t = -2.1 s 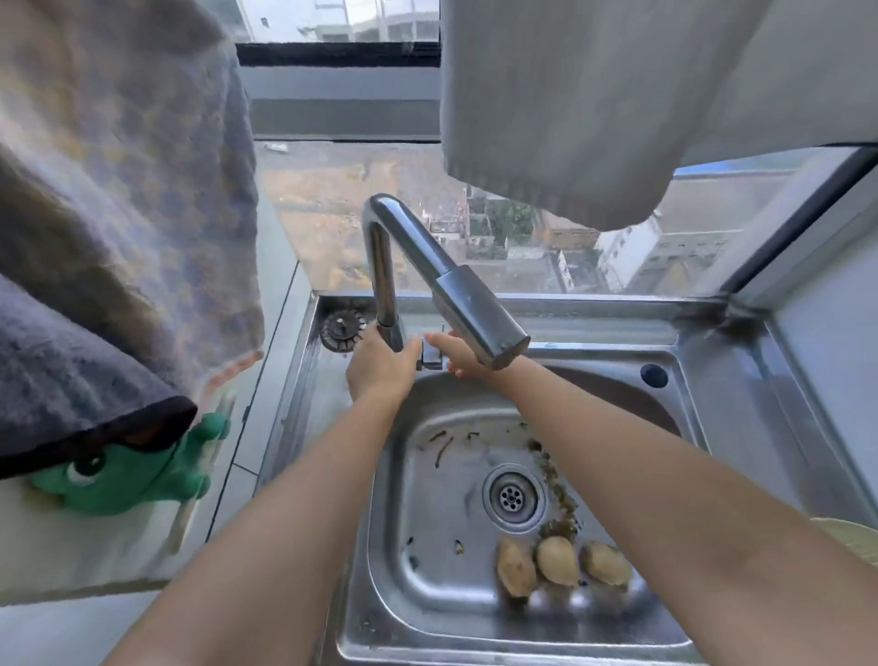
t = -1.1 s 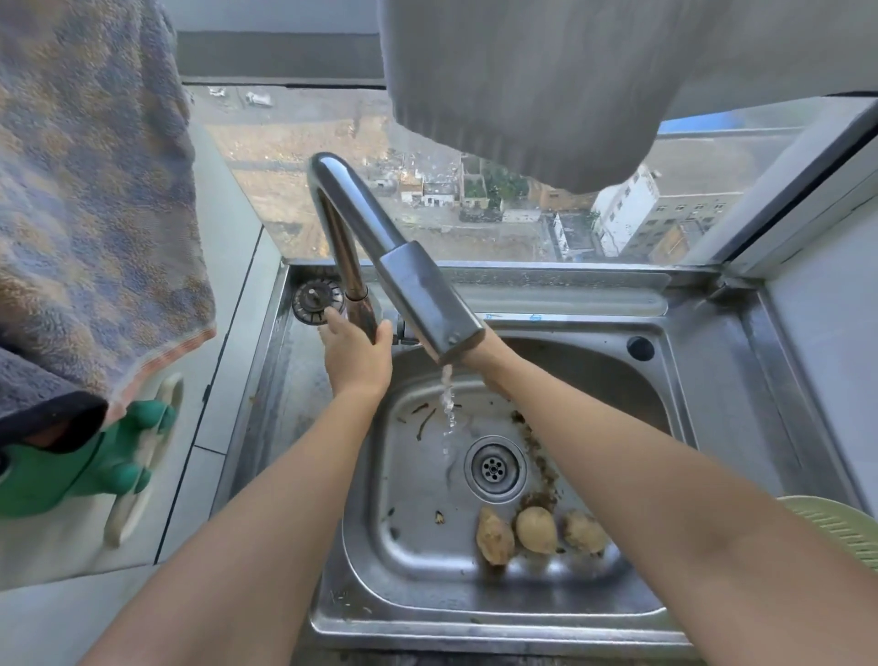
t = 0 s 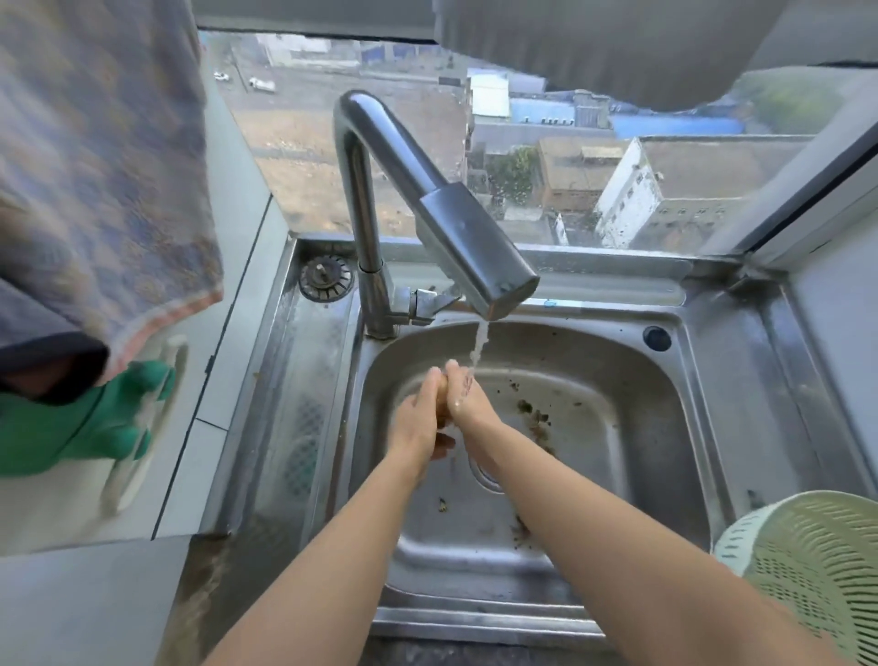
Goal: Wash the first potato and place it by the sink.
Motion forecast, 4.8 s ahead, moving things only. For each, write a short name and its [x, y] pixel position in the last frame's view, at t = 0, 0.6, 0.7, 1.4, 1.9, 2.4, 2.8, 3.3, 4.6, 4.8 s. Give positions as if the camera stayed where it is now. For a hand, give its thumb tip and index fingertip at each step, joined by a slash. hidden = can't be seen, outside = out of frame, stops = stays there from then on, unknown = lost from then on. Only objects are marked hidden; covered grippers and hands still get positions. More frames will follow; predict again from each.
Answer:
knobbly oblong potato: [443, 409] [451, 407] [438, 405] [444, 398] [454, 408] [476, 391] [467, 389] [465, 391] [450, 391] [465, 398]
left hand: [429, 372]/[456, 401] [446, 365]/[461, 397] [431, 367]/[453, 398] [403, 387]/[436, 403] [426, 370]/[453, 411] [447, 363]/[457, 392] [438, 348]/[459, 387] [471, 365]/[464, 367] [460, 362]/[458, 367] [438, 357]/[463, 359]
right hand: [434, 364]/[428, 383] [459, 360]/[437, 373] [439, 365]/[428, 368] [457, 354]/[438, 365] [458, 366]/[451, 374] [496, 366]/[485, 391] [493, 361]/[479, 392] [488, 357]/[471, 400] [461, 357]/[450, 407] [477, 356]/[463, 405]

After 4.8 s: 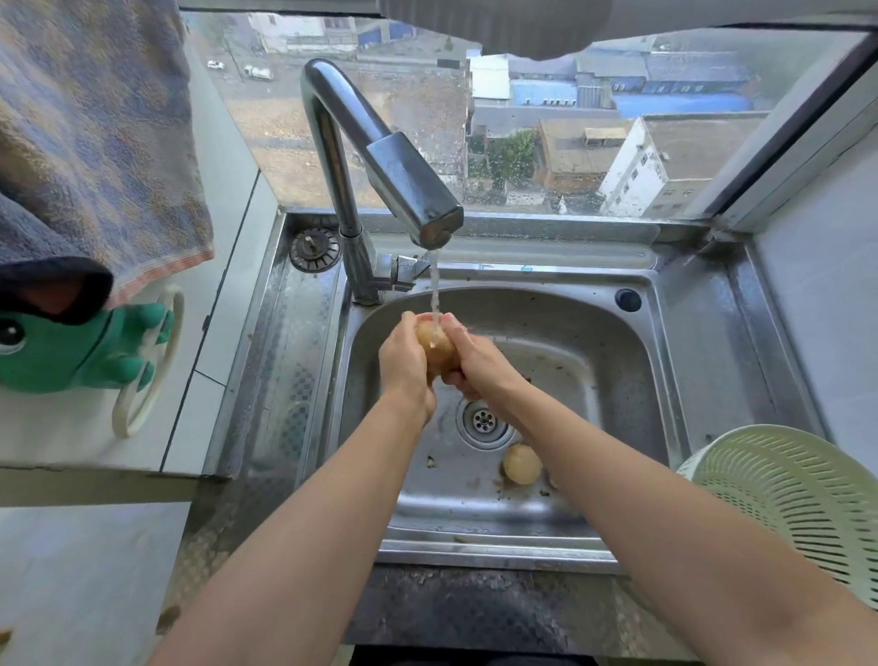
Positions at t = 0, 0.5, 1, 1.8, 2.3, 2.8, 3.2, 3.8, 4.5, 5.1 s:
left hand: [414, 313]/[437, 315] [415, 324]/[435, 330] [399, 320]/[421, 320] [404, 326]/[427, 327] [433, 315]/[433, 322] [405, 316]/[439, 335] [416, 325]/[443, 340] [420, 313]/[442, 360] [428, 311]/[453, 362] [390, 334]/[415, 361]
right hand: [449, 311]/[438, 357] [454, 320]/[439, 375] [432, 331]/[432, 357] [426, 319]/[440, 358] [456, 325]/[444, 332] [434, 321]/[437, 314] [441, 321]/[438, 319] [441, 312]/[435, 322] [440, 305]/[434, 307] [425, 322]/[423, 296]

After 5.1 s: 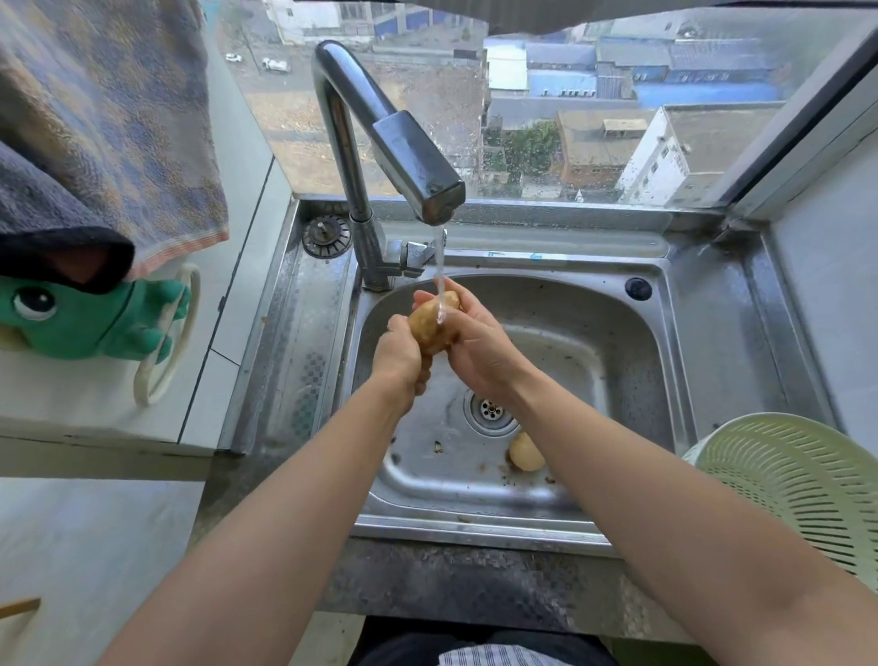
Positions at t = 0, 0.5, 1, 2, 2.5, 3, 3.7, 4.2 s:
knobbly oblong potato: [434, 323] [442, 323] [440, 321] [438, 330] [446, 331] stops
left hand: [398, 317]/[422, 343] [420, 311]/[435, 341] [413, 317]/[436, 344] [402, 307]/[432, 345] [437, 303]/[449, 352] [434, 305]/[462, 337] [420, 301]/[448, 303] [455, 316]/[440, 292]
right hand: [433, 305]/[431, 280] [427, 309]/[437, 292] [429, 312]/[434, 292] [434, 298]/[433, 297] [454, 287]/[434, 308] [474, 290]/[460, 316] [446, 296]/[437, 352] [470, 301]/[466, 348]

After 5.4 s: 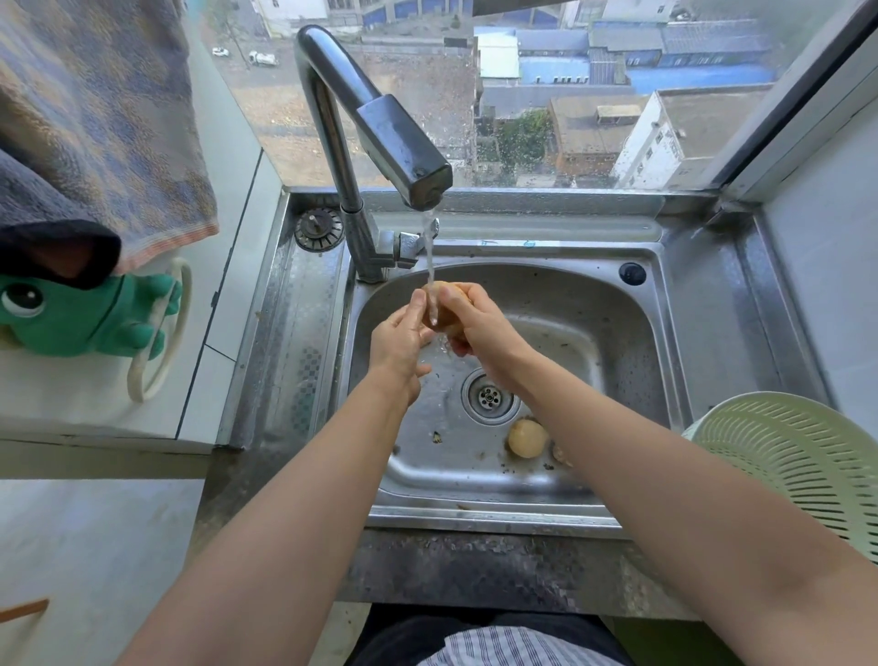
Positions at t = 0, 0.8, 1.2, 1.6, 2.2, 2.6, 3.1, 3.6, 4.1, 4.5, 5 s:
knobbly oblong potato: [440, 306] [451, 309] [447, 317] [440, 323] [432, 316] [426, 333] [420, 341] [425, 344] [426, 335] [424, 336] [433, 341]
left hand: [421, 293]/[434, 303] [427, 289]/[446, 284] [422, 287]/[444, 296] [423, 288]/[446, 325] [408, 292]/[435, 321] [399, 305]/[438, 339] [395, 322]/[425, 341] [400, 331]/[426, 337] [399, 321]/[420, 332] [394, 322]/[420, 333] [402, 327]/[427, 341]
right hand: [441, 289]/[437, 298] [428, 324]/[446, 293] [420, 343]/[438, 297] [447, 285]/[439, 318] [452, 278]/[429, 299] [440, 299]/[414, 302] [426, 313]/[406, 307] [444, 298]/[425, 296] [438, 296]/[420, 303] [442, 299]/[418, 300] [452, 298]/[432, 299]

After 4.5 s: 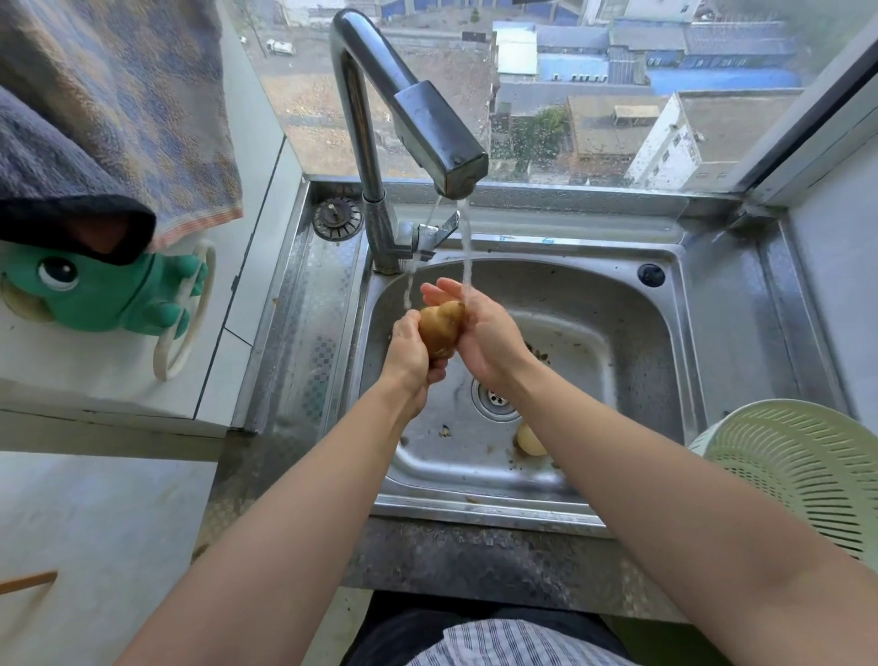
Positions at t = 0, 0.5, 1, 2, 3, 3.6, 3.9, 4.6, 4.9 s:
knobbly oblong potato: [440, 328] [449, 334] [441, 326] [464, 314] [458, 327] [462, 308] [448, 312] [447, 321] [450, 321]
left hand: [411, 314]/[435, 325] [418, 319]/[443, 334] [410, 322]/[448, 349] [431, 298]/[449, 324] [451, 282]/[465, 301] [450, 282]/[459, 286] [430, 294]/[449, 299] [412, 291]/[433, 324] [432, 293]/[448, 312]
right hand: [460, 292]/[437, 292] [470, 292]/[450, 292] [436, 297]/[427, 300] [463, 283]/[466, 301] [471, 289]/[442, 313] [475, 271]/[454, 300] [452, 279]/[437, 323] [462, 280]/[448, 292] [452, 288]/[442, 294]

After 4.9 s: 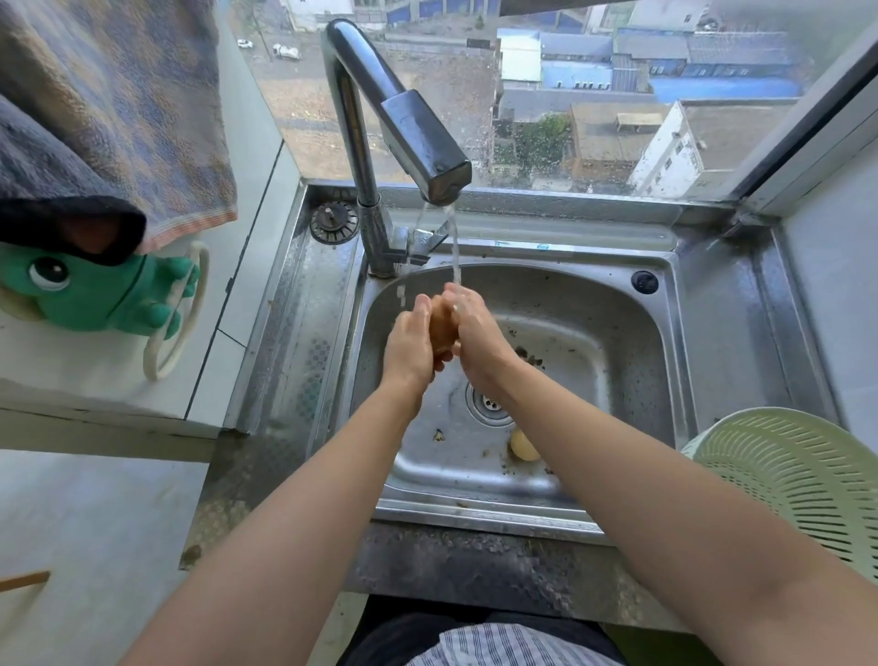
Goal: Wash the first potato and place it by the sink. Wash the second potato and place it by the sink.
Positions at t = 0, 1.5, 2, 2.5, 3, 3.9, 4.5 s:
knobbly oblong potato: [442, 325] [296, 427] stops
smooth round pale potato: [524, 444] [522, 443] [467, 372] [452, 352] [434, 328] stops
left hand: [424, 297]/[441, 317] [439, 394]/[446, 405] [424, 370]/[436, 379] [400, 311]/[422, 322] [432, 301]/[445, 310] [421, 311]/[440, 318] [418, 312]/[439, 317]
right hand: [444, 293]/[434, 299] [513, 438]/[519, 414] [466, 365]/[463, 380] [423, 311]/[404, 340] [449, 295]/[426, 340] [457, 299]/[441, 324] [463, 303]/[446, 326]

